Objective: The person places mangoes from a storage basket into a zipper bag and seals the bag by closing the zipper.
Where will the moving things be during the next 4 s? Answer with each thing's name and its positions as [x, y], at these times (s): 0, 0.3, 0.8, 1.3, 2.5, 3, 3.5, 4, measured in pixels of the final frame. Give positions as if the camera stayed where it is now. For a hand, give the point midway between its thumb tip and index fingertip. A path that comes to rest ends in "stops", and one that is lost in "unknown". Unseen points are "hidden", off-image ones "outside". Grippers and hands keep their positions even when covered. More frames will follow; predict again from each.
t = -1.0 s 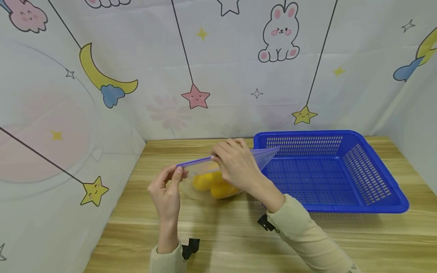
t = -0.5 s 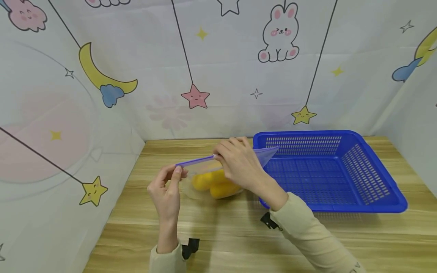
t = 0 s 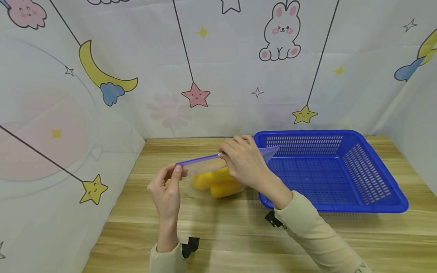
right hand: [215, 153] [218, 152] [222, 152] [225, 151] [232, 151] [235, 151] [238, 150] [241, 149]

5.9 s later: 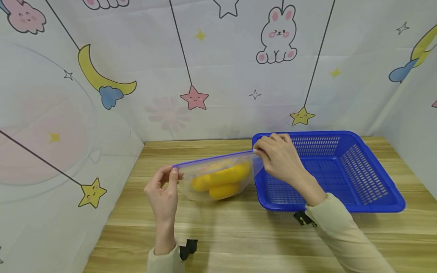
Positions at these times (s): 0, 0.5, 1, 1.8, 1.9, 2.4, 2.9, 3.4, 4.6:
right hand: [250, 150] [254, 149] [258, 149] [262, 148] [262, 148] [264, 149] [266, 150] [259, 148] [227, 159]

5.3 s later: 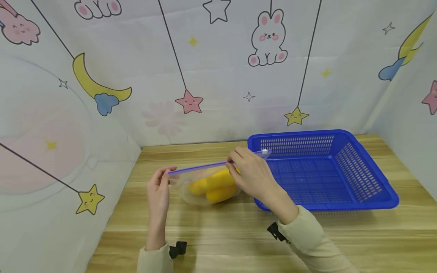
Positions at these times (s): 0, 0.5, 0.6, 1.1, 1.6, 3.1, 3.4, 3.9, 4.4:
clear zipper bag of mangoes: [214, 180] [213, 182] [213, 182] [213, 184] [212, 185] [203, 191] stops
left hand: [170, 168] [185, 172] [187, 174] [189, 181] [184, 188] [192, 219] [196, 223] [209, 231] [219, 233]
right hand: [224, 163] [223, 166] [222, 166] [219, 166] [215, 164] [196, 172] [194, 174] [191, 179] [188, 182]

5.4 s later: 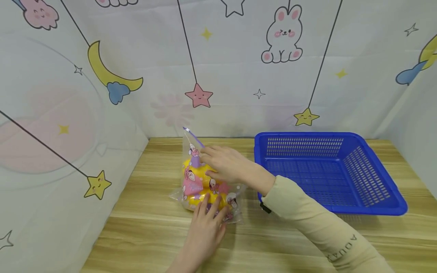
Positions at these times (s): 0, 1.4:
clear zipper bag of mangoes: [208, 181] [216, 173]
left hand: [224, 214] [225, 195]
right hand: [200, 167] [245, 163]

